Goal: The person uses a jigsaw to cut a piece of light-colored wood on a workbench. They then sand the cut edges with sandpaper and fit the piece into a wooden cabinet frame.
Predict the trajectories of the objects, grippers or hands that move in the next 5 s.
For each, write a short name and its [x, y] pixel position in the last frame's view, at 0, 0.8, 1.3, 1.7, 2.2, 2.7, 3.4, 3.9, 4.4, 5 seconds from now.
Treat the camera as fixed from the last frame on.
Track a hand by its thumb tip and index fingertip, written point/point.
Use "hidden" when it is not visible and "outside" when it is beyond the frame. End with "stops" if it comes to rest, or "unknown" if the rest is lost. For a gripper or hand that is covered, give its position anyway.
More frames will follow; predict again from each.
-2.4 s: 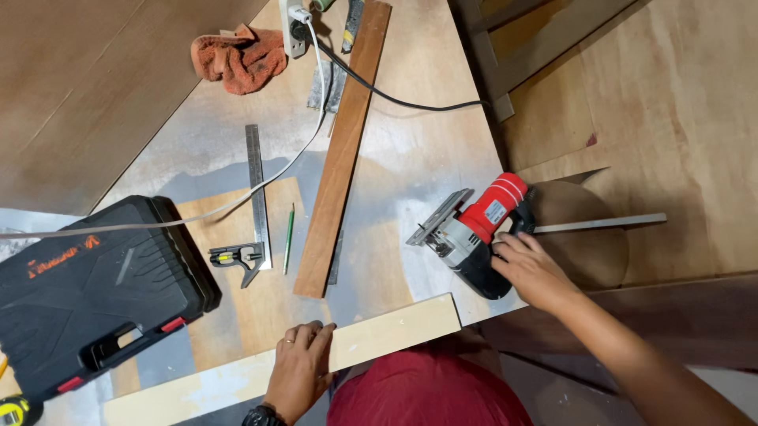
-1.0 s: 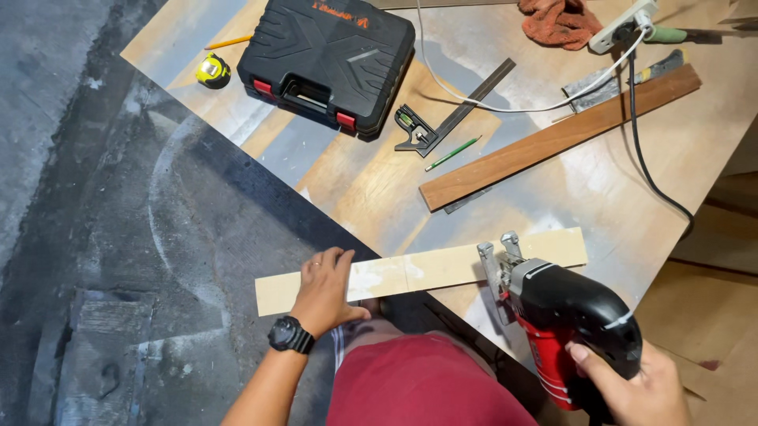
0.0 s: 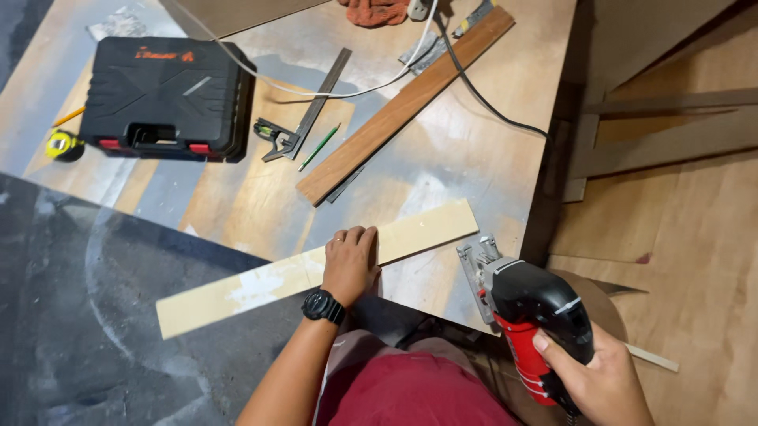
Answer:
red and black jigsaw: [533, 317] [492, 316] [411, 339] [373, 351] [370, 345] [370, 338] [370, 340] [355, 338] [343, 335] [353, 334]
long light-colored wooden board: [385, 243] [379, 257] [369, 258] [355, 248] [351, 246] [353, 240] [357, 241] [357, 241] [355, 247] [357, 240]
left hand: [378, 274]/[375, 238] [323, 301]/[301, 256] [276, 308]/[260, 271] [308, 353]/[279, 331] [327, 360]/[295, 347] [325, 360]/[298, 350] [335, 360]/[303, 350] [330, 362]/[302, 350] [327, 360]/[299, 347] [332, 359]/[306, 347]
right hand: [542, 346]/[543, 339] [514, 346]/[518, 334] [425, 372]/[421, 343] [384, 384]/[383, 362] [391, 385]/[397, 380] [384, 380]/[393, 370] [386, 381]/[392, 362] [370, 386]/[369, 322] [358, 374]/[354, 316] [365, 375]/[365, 316]

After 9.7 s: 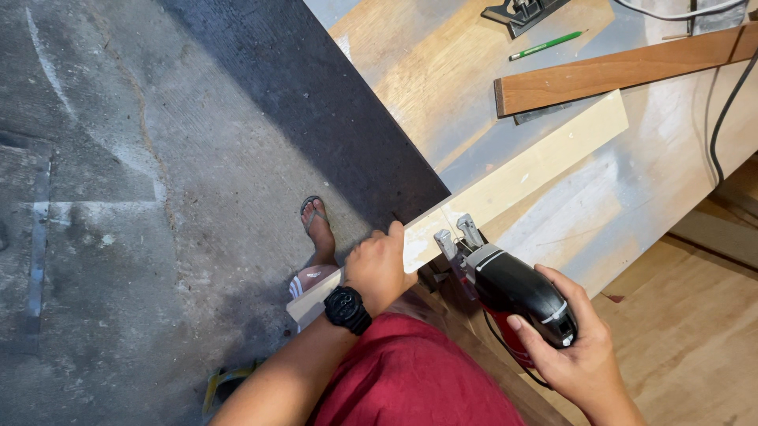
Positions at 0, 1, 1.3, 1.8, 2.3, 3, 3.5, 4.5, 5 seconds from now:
red and black jigsaw: [512, 292] [513, 294] [514, 295] [512, 293] [510, 291] [509, 287] [508, 287] [505, 282] [503, 280]
right hand: [516, 327]/[538, 279] [520, 327]/[542, 277] [520, 328]/[542, 278] [520, 326]/[543, 276] [517, 323]/[541, 273] [516, 320]/[539, 271] [515, 319]/[538, 270] [513, 314]/[537, 264] [511, 311]/[535, 262]

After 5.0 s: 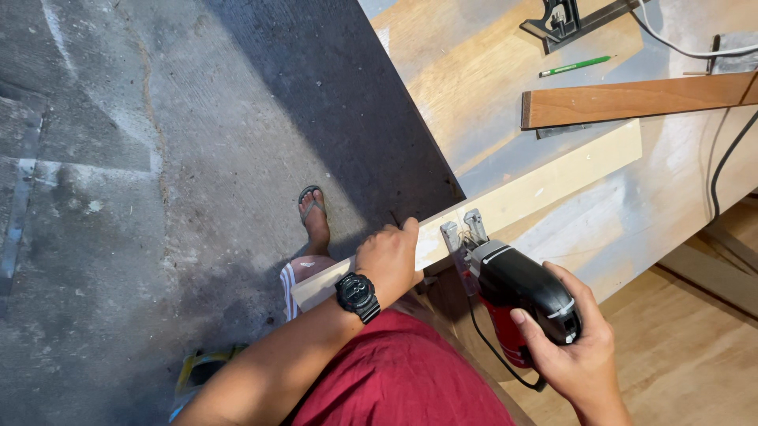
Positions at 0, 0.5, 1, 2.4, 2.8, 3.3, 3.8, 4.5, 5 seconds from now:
red and black jigsaw: [515, 289] [515, 287] [514, 285] [512, 278] [512, 276] [511, 274] [507, 270] stops
right hand: [520, 320]/[549, 274] [520, 317]/[549, 272] [519, 315]/[549, 270] [517, 308]/[546, 262] [517, 307]/[546, 261] [518, 303]/[548, 258] [520, 301]/[551, 255] [519, 298]/[550, 251] [518, 295]/[549, 249]

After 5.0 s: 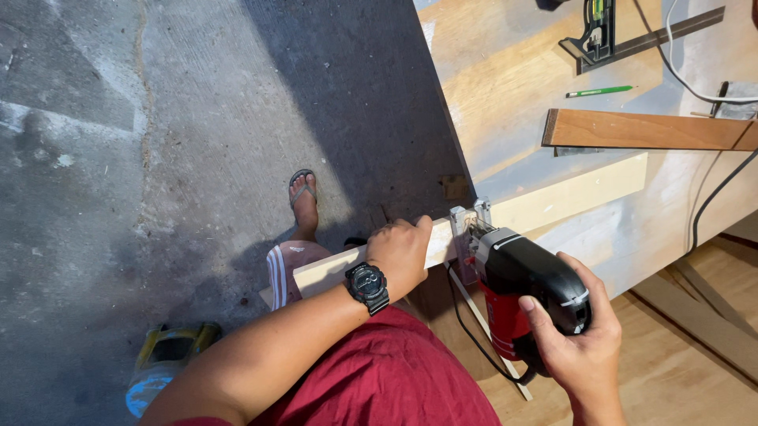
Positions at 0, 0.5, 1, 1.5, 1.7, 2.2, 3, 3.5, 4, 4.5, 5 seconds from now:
red and black jigsaw: [519, 277] [519, 275] [519, 273] [519, 271] [519, 269] [520, 267] [522, 264] [521, 265] [521, 266] [535, 272] [552, 276]
long light-colored wooden board: [553, 200] [554, 200] [555, 200] [557, 199] [558, 198] [559, 198] [559, 197] [559, 199] [559, 198] [569, 196] [569, 196]
short light-colored wooden offcut with white paint patch: hidden hidden hidden hidden hidden hidden hidden hidden hidden [358, 216] [394, 99]
left hand: [415, 273]/[419, 244] [415, 274]/[418, 244] [414, 272]/[417, 244] [414, 272]/[418, 244] [414, 273]/[418, 243] [414, 272]/[418, 242] [417, 276]/[418, 242] [416, 273]/[418, 240] [415, 272]/[415, 239] [392, 233]/[384, 204] [432, 143]/[467, 65]
right hand: [530, 307]/[564, 266] [529, 304]/[565, 264] [529, 303]/[564, 262] [529, 301]/[564, 260] [530, 301]/[565, 259] [529, 298]/[565, 257] [529, 296]/[565, 256] [528, 295]/[564, 254] [527, 294]/[562, 253] [537, 289]/[568, 247] [530, 292]/[570, 247]

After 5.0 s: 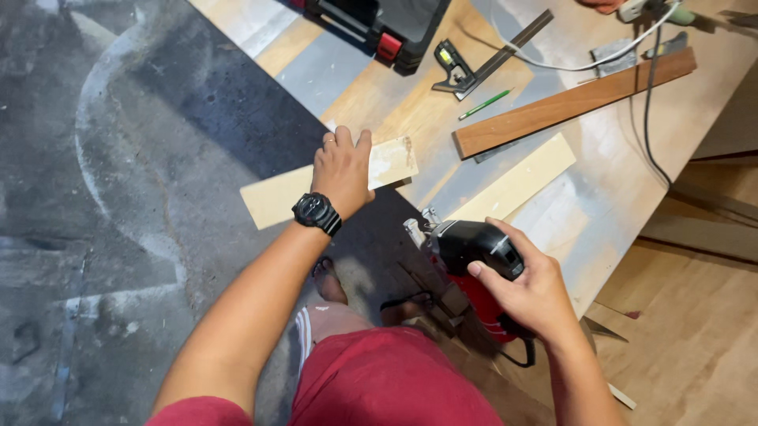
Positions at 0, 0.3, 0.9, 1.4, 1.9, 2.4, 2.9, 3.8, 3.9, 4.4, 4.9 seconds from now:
red and black jigsaw: [473, 260] [479, 257] [484, 250] [496, 255] [655, 293] [632, 267] [611, 269] stops
long light-colored wooden board: [508, 192] [508, 192] [508, 192] [508, 192] [508, 192] [515, 189] [479, 112] [478, 174] [477, 173] [495, 168] [451, 94]
short light-colored wooden offcut with white paint patch: [329, 182] [344, 162] [360, 144] [356, 101] [357, 93] stops
left hand: [369, 200]/[364, 141] [378, 191]/[389, 124] [400, 175]/[414, 115] [423, 145]/[421, 117] [470, 195]/[467, 183] [491, 238]/[475, 202] [501, 209]/[467, 175] [389, 284]/[376, 249] [389, 290]/[378, 262] [431, 305]/[416, 266] [316, 261]/[287, 237]
right hand: [476, 281]/[492, 234] [476, 282]/[493, 234] [477, 276]/[494, 228] [491, 277]/[503, 229] [665, 309]/[669, 274] [669, 255]/[638, 254] [652, 242]/[674, 234] [466, 211]/[477, 217] [470, 205]/[482, 213] [473, 232]/[472, 225] [411, 170]/[409, 174]

